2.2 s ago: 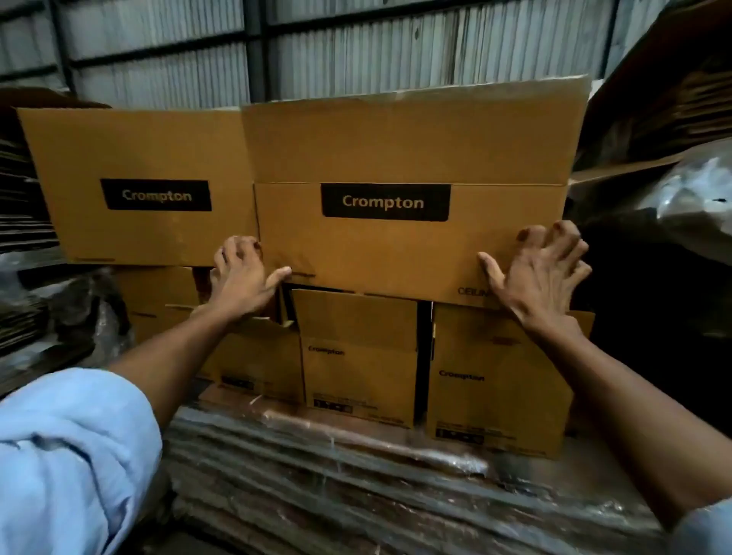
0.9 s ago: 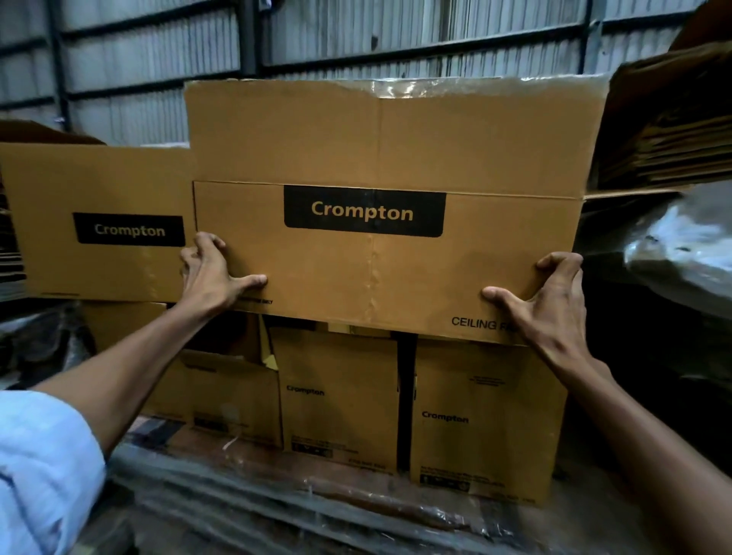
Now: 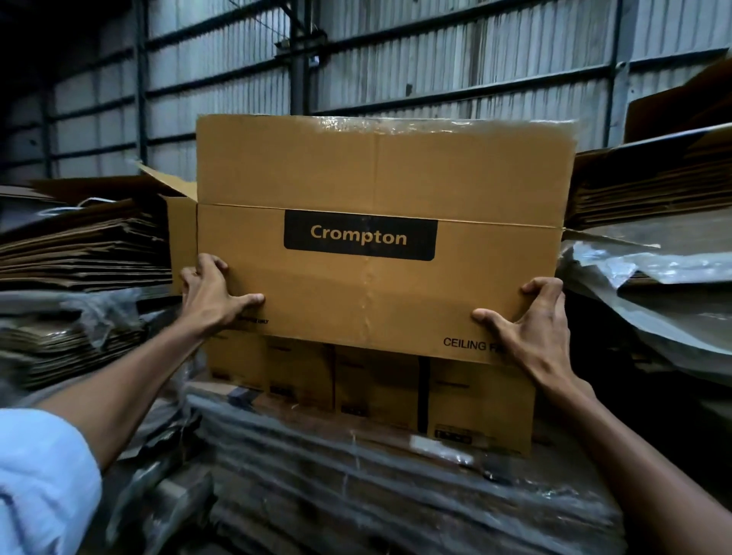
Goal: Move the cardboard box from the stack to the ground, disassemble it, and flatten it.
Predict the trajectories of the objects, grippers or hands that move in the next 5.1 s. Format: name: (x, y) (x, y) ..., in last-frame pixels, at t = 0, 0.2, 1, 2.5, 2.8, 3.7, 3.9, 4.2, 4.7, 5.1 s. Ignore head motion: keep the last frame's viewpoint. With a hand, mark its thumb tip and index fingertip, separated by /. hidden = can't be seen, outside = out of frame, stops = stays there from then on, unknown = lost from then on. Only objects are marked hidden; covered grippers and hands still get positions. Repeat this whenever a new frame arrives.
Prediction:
Crompton cardboard box: (377, 246) (345, 257) outside outside hidden outside outside outside outside outside
left hand: (263, 293)/(221, 266) (205, 319)/(151, 290) unknown
right hand: (477, 309)/(529, 287) (464, 331)/(520, 302) (286, 543)/(348, 459) outside outside outside outside outside outside unknown

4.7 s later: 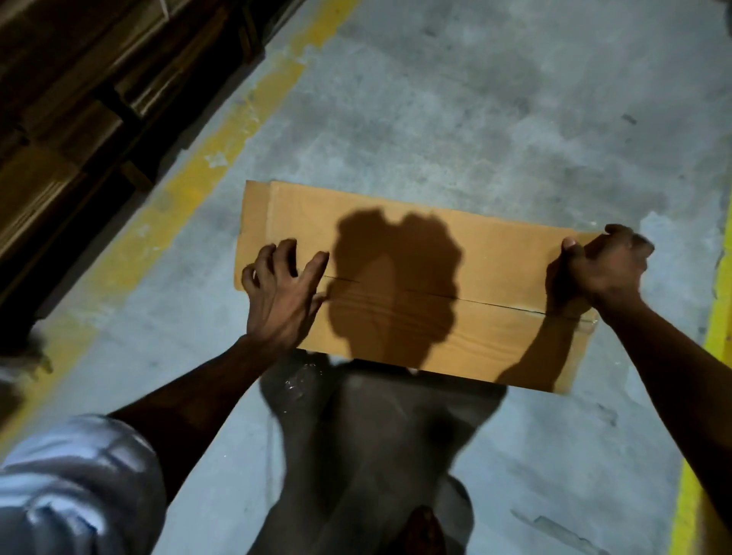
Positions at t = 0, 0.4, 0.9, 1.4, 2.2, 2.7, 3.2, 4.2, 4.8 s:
Crompton cardboard box: (417, 292) (429, 275) stops
left hand: (321, 294)/(316, 254) (310, 279)/(291, 249) (297, 264)/(277, 264) (281, 256)/(272, 262) (213, 261)/(209, 262) (281, 281)/(265, 265) (263, 244)/(238, 255) (259, 257)/(257, 259) (230, 235)/(209, 244)
right hand: (572, 240)/(616, 227) (374, 341)/(385, 295) (370, 344)/(386, 294) (376, 336)/(384, 286) (381, 332)/(385, 283) (381, 329)/(388, 280) (378, 333)/(387, 279) (383, 336)/(386, 281) (386, 334)/(385, 276)

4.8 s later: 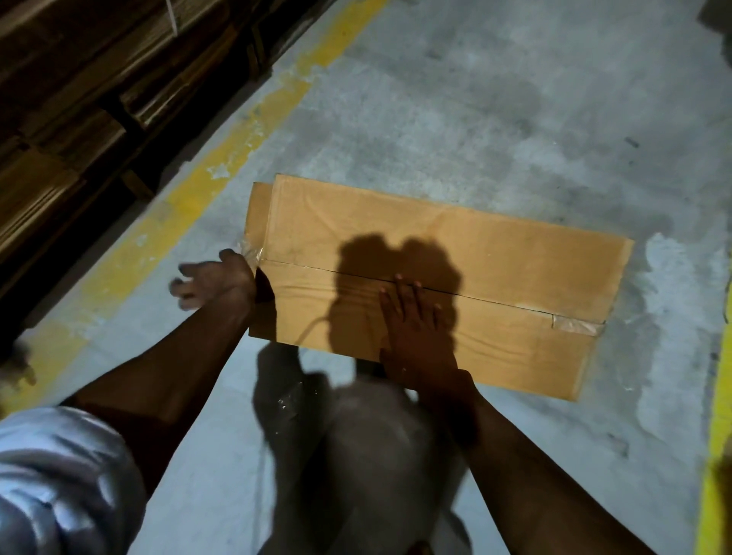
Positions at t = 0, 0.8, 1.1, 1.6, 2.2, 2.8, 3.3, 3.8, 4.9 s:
Crompton cardboard box: (432, 288) (432, 288) (432, 288) (441, 284) (467, 289) (472, 296) (467, 279) (442, 286) (473, 229)
left hand: (224, 245)/(203, 254) (486, 359)/(505, 317) (497, 344)/(502, 325) (506, 347)/(510, 313) (516, 358)/(524, 311) (508, 347)/(529, 327) (506, 405)/(512, 390) (440, 309)/(415, 277) (280, 242)/(302, 195)
right hand: (383, 353)/(384, 291) (557, 326)/(578, 335) (563, 325)/(563, 320) (663, 339)/(644, 341) (582, 343)/(581, 333) (538, 318)/(525, 319) (504, 264)/(561, 206) (529, 258)/(550, 263) (651, 270)/(670, 275)

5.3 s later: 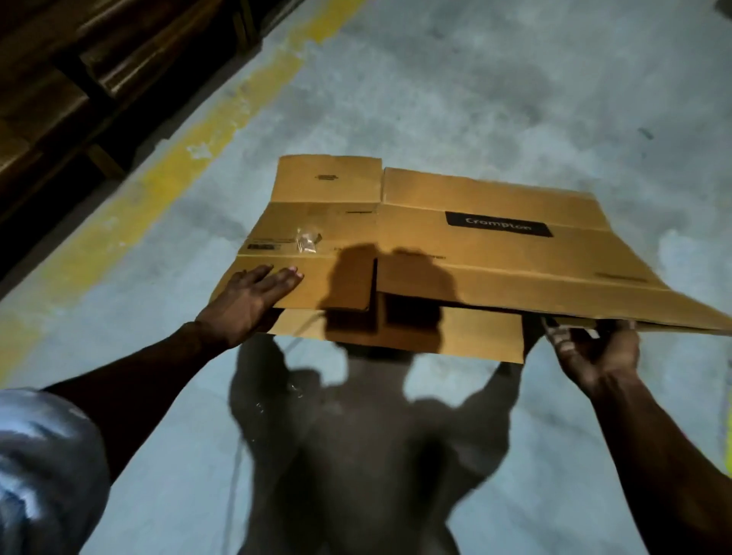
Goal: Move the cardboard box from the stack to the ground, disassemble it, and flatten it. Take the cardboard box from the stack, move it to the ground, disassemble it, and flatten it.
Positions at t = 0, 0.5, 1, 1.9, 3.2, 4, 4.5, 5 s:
Crompton cardboard box: (440, 252) (437, 263) (431, 276) stops
left hand: (275, 318)/(297, 276) (269, 326)/(279, 290) (375, 275)/(366, 212) unknown
right hand: (608, 302)/(588, 295) (506, 357)/(502, 358) (519, 290)/(554, 259) unknown

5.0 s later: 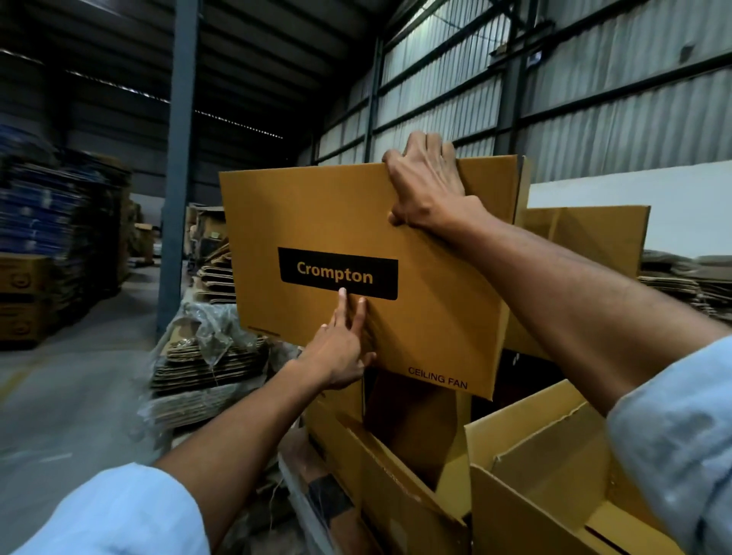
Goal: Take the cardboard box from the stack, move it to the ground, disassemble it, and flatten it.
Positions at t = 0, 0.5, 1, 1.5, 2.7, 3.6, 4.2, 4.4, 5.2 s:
Crompton cardboard box: (372, 272) (186, 265) hidden hidden hidden hidden hidden hidden hidden
left hand: (375, 355)/(361, 294) (248, 421)/(224, 312) unknown
right hand: (393, 214)/(400, 165) (279, 148)/(291, 22) unknown

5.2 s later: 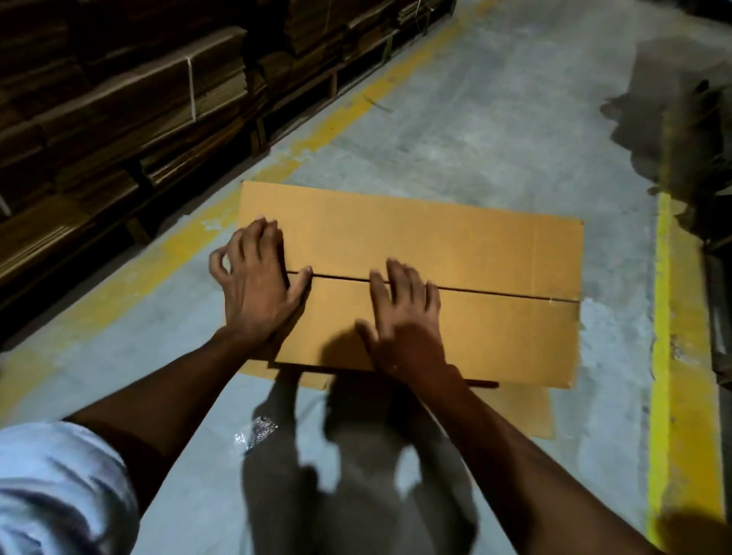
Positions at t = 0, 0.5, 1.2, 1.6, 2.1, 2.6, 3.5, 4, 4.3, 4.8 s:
left hand: (305, 269)/(273, 230) (278, 269)/(250, 260) (262, 274)/(253, 271) (206, 248)/(207, 255) (207, 279)/(206, 286) (168, 257)/(152, 257) (258, 257)/(200, 257) (366, 291)/(363, 263) (448, 324)/(437, 286) (478, 363)/(472, 300)
right hand: (360, 320)/(379, 276) (352, 352)/(351, 294) (293, 339)/(303, 278) (291, 344)/(304, 281) (294, 347)/(304, 285) (296, 342)/(304, 280) (310, 346)/(315, 287) (430, 315)/(445, 278) (468, 326)/(473, 282) (546, 295)/(560, 295)

